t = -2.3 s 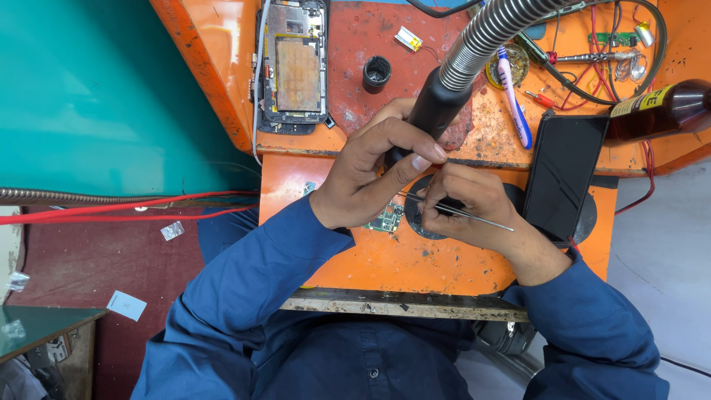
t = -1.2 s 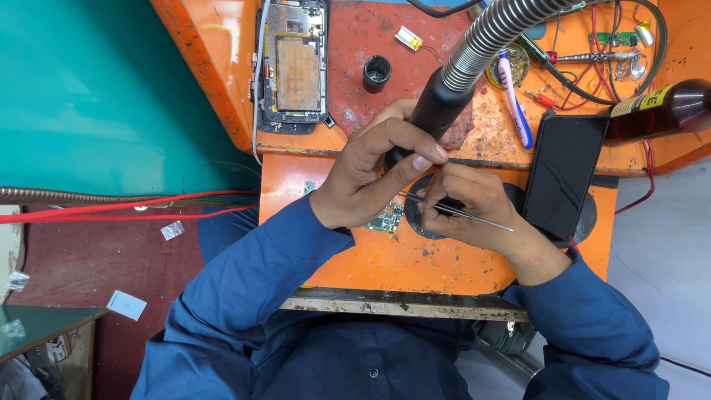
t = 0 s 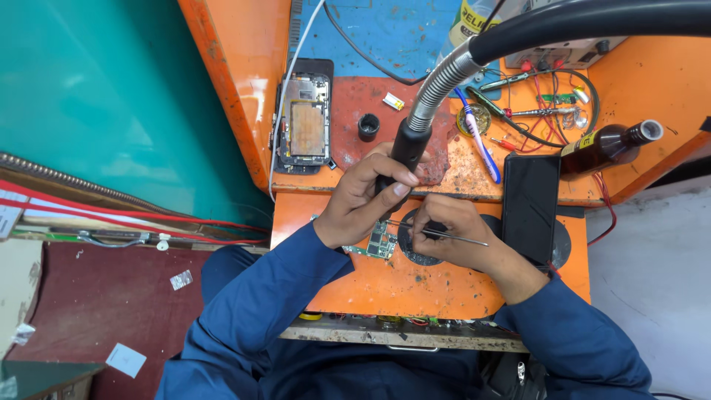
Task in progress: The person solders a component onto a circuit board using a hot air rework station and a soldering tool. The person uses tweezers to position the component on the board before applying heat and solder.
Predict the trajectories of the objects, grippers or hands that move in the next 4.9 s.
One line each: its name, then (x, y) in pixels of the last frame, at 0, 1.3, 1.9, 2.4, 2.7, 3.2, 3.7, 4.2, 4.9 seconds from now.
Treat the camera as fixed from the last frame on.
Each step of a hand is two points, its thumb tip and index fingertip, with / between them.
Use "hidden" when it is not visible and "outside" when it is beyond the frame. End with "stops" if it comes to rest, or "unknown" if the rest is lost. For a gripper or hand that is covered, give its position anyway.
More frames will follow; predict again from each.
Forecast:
metal tweezers: (437, 233) (440, 233) (454, 232) (451, 236) (452, 239) (455, 239) (447, 240) stops
right hand: (411, 240)/(422, 231) (413, 234)/(423, 228) (428, 228)/(431, 221) (426, 230)/(427, 226) (427, 231)/(427, 227) (428, 234)/(428, 229) (419, 239)/(422, 234) (414, 239)/(418, 232) (412, 239)/(418, 234)

